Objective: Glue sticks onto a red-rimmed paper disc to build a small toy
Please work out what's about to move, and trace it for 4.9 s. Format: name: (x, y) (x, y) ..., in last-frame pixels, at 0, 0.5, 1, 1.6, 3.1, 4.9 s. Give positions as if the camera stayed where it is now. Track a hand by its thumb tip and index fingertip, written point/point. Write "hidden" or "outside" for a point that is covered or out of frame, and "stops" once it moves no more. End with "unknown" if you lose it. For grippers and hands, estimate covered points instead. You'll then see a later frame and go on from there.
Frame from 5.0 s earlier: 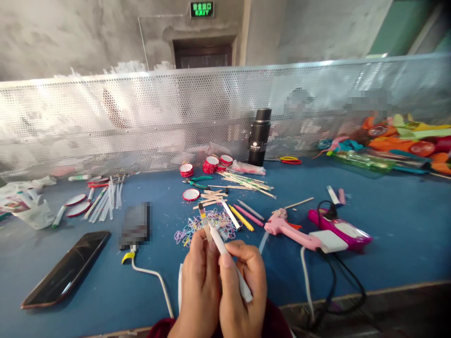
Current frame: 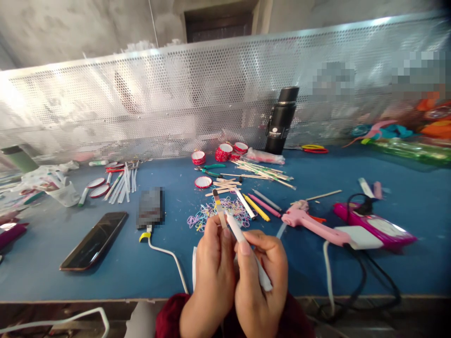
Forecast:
left hand: (224, 227)/(232, 238) (225, 229)/(230, 228) (225, 227)/(234, 233) (227, 229)/(232, 234) (226, 227)/(233, 235) (227, 227)/(234, 238)

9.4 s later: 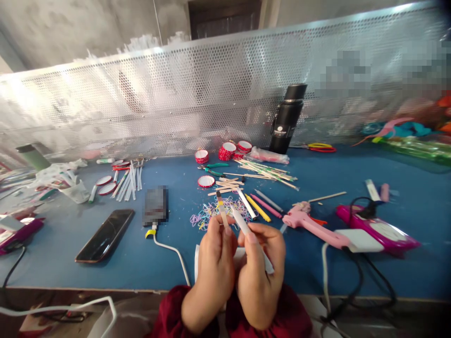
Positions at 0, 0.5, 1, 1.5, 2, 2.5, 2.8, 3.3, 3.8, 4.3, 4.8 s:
white marker pen: (252, 240) (260, 233) (253, 230) (256, 232) (254, 231) (251, 236) (254, 233) (257, 238) (254, 237) (256, 238) (258, 239)
left hand: (228, 224)/(234, 230) (227, 220)/(230, 225) (226, 217)/(230, 232) (231, 221)/(233, 236) (229, 221)/(233, 235) (229, 220)/(232, 235) (230, 221)/(234, 235) (230, 223)/(235, 235) (231, 223)/(233, 240) (231, 223)/(235, 237) (229, 223)/(234, 235)
right hand: (250, 231)/(248, 228) (248, 221)/(248, 220) (245, 216)/(243, 224) (250, 220)/(244, 229) (246, 220)/(246, 224) (245, 224)/(252, 235) (246, 221)/(252, 228) (249, 227)/(249, 232) stops

